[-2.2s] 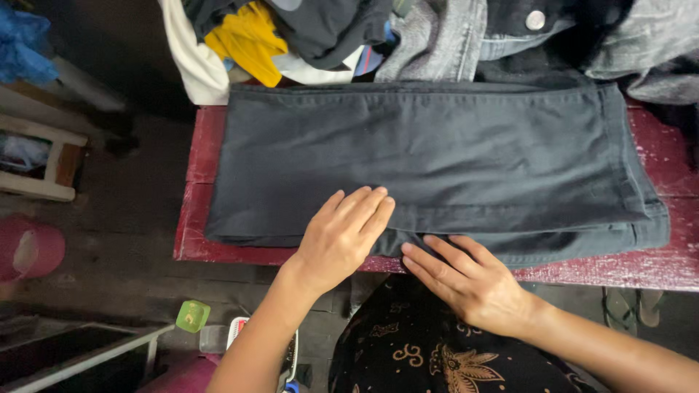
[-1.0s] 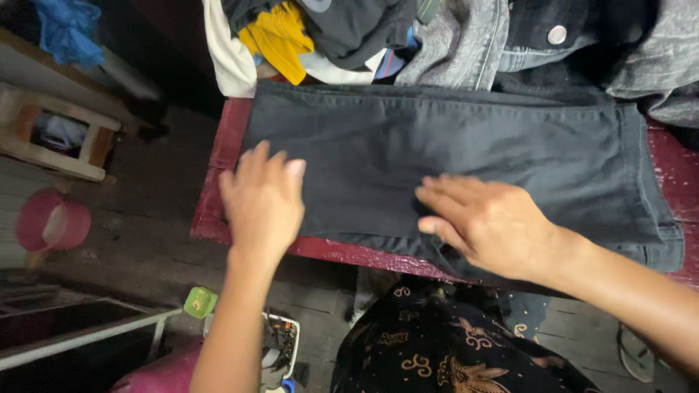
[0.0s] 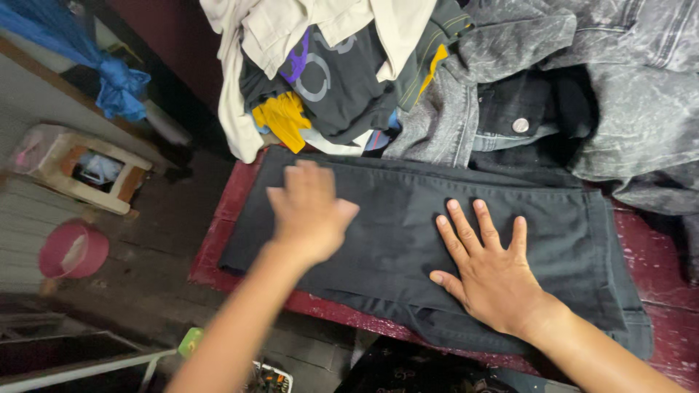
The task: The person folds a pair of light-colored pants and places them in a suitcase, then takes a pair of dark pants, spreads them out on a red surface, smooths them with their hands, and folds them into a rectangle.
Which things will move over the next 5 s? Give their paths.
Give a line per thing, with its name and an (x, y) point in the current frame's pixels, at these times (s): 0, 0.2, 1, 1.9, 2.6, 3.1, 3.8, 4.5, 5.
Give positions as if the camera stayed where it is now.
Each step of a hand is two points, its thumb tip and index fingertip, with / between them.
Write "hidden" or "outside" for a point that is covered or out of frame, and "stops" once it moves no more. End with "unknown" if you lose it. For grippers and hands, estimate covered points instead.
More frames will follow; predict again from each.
left hand: (351, 211)/(323, 171) (438, 263)/(440, 212) (309, 197)/(283, 166) (335, 211)/(317, 179) (337, 190)/(313, 159) (340, 193)/(318, 163) (340, 195)/(321, 164) (342, 194)/(323, 163) (412, 253)/(414, 208)
right hand: (435, 277)/(438, 216) (439, 281)/(442, 220) (440, 281)/(443, 219) (441, 276)/(447, 215) (465, 224)/(498, 178) (504, 227)/(549, 181) (458, 235)/(502, 191) (392, 278)/(404, 226) (425, 241)/(440, 193)

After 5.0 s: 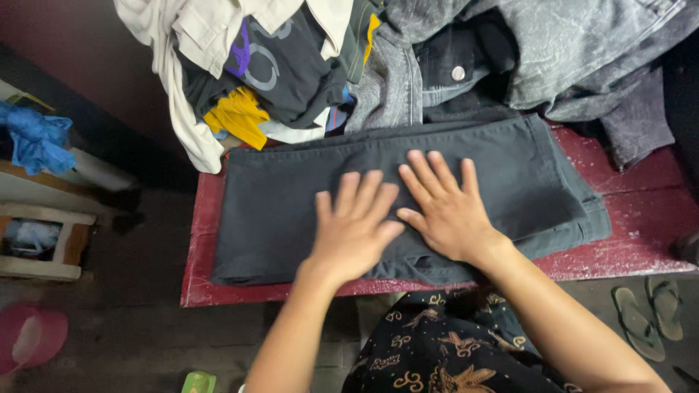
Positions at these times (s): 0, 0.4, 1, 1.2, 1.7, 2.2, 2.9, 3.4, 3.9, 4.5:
left hand: (395, 230)/(385, 187) (397, 193)/(375, 151) (445, 232)/(420, 180) (338, 216)/(316, 183) (371, 264)/(376, 234) (371, 258)/(374, 239) (330, 263)/(313, 228) (303, 199)/(279, 168) (328, 207)/(310, 174) (282, 188)/(252, 160)
right hand: (403, 215)/(406, 167) (395, 206)/(403, 157) (424, 196)/(436, 151) (425, 192)/(439, 149) (427, 295)/(405, 271) (421, 278)/(420, 267) (401, 276)/(384, 232) (395, 233)/(381, 185) (397, 234)/(385, 182) (399, 237)/(388, 186)

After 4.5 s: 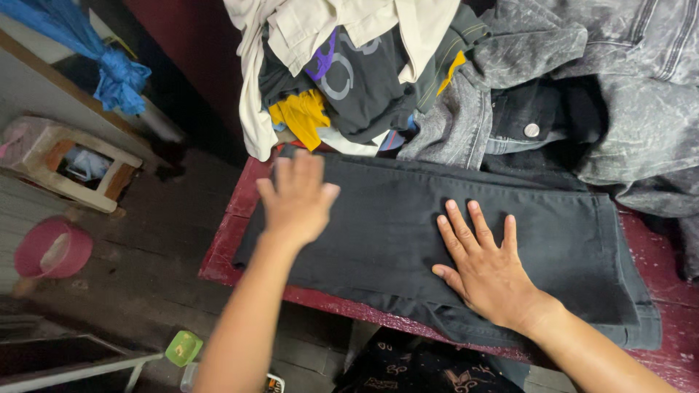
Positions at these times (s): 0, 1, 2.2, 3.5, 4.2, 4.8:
left hand: (334, 188)/(313, 154) (392, 257)/(380, 222) (344, 212)/(326, 175) (350, 187)/(317, 163) (440, 253)/(425, 206) (490, 264)/(488, 215)
right hand: (437, 270)/(439, 216) (437, 267)/(443, 215) (502, 245)/(521, 197) stops

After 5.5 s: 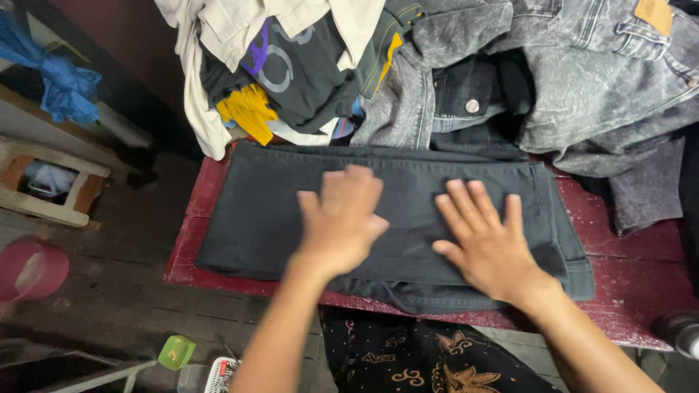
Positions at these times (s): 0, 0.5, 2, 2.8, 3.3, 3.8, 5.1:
left hand: (377, 228)/(369, 187) (423, 248)/(419, 201) (302, 198)/(256, 172) (395, 258)/(382, 216) (356, 211)/(322, 172) (304, 176)/(268, 150) (329, 194)/(291, 161)
right hand: (437, 246)/(441, 196) (473, 238)/(487, 189) (441, 233)/(450, 188) stops

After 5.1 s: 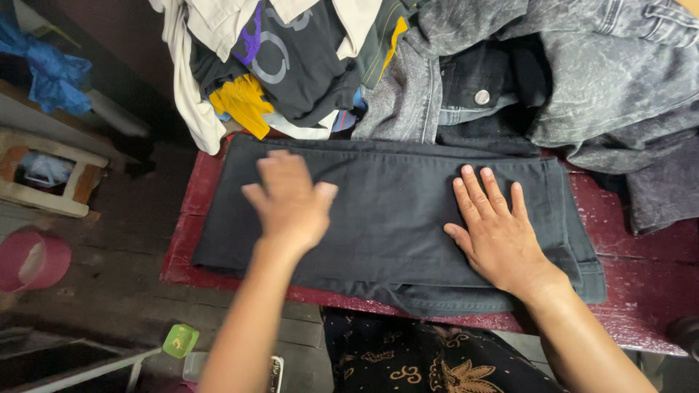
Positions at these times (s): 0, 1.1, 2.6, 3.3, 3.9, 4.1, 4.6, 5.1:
left hand: (330, 188)/(291, 154) (319, 159)/(275, 131) (404, 252)/(391, 202) (347, 228)/(331, 189) (384, 244)/(378, 205) (273, 184)/(237, 158) (371, 245)/(354, 206) (458, 280)/(447, 229)
right hand: (448, 229)/(459, 181) (445, 212)/(439, 161) (447, 213)/(441, 159) (446, 214)/(439, 162) (446, 216)/(440, 163) (448, 212)/(447, 162) (450, 276)/(443, 217) (499, 248)/(507, 199)

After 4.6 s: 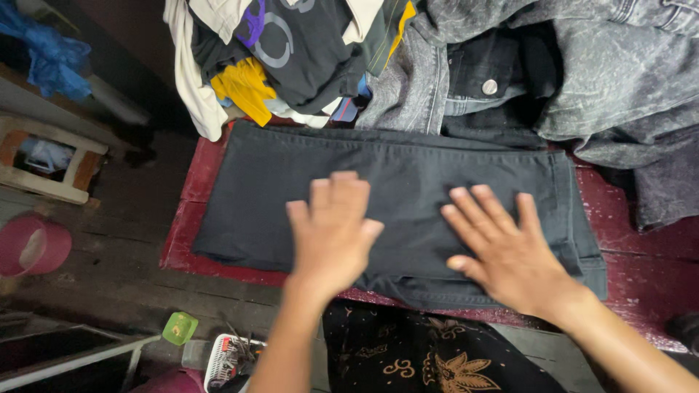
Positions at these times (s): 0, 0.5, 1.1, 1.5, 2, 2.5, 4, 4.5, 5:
dark gray pants: (398, 210) (398, 210) (398, 210) (398, 210) (398, 210) (398, 210) (297, 231) (332, 251) (348, 267)
left hand: (374, 233)/(357, 194) (462, 269)/(452, 217) (462, 251)/(450, 199) (314, 175)/(272, 143) (329, 176)/(301, 137) (399, 214)/(390, 171) (336, 287)/(326, 263) (331, 323)/(327, 303) (296, 310)/(286, 275)
right hand: (452, 266)/(447, 206) (503, 239)/(513, 189) (507, 238)/(518, 189) (507, 240)/(519, 190) (507, 238)/(520, 189) (454, 230)/(469, 177) (354, 170)/(353, 130) (382, 221)/(377, 196) (391, 232)/(390, 208)

